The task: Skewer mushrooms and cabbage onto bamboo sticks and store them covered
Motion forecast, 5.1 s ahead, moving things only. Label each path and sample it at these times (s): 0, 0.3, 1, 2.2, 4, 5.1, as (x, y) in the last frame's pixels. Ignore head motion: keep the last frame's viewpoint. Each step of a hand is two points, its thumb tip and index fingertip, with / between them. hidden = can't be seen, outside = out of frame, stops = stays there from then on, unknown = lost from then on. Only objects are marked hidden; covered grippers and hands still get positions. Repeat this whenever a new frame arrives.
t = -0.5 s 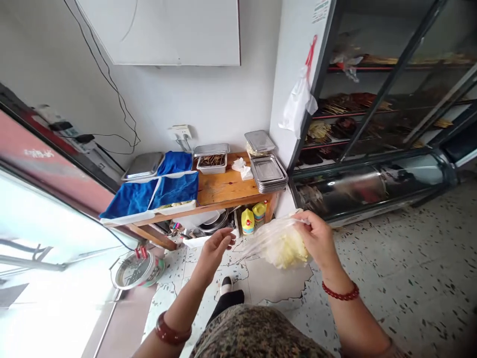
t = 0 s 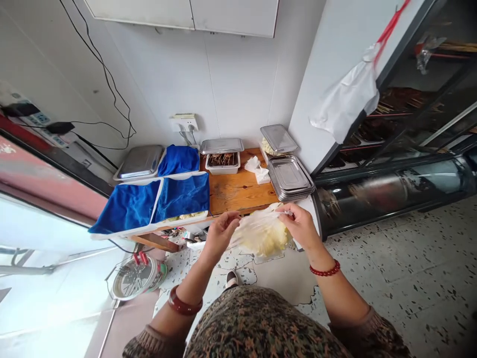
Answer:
clear plastic bag of cabbage: (262, 235) (250, 202) (250, 186) (246, 187) (248, 187) (255, 181)
left hand: (240, 219)/(241, 213) (221, 213)/(222, 204) unknown
right hand: (280, 215)/(277, 213) (261, 187)/(260, 187) (251, 173)/(248, 173) (247, 175)/(244, 174) (247, 176)/(246, 177) (252, 168)/(251, 169)

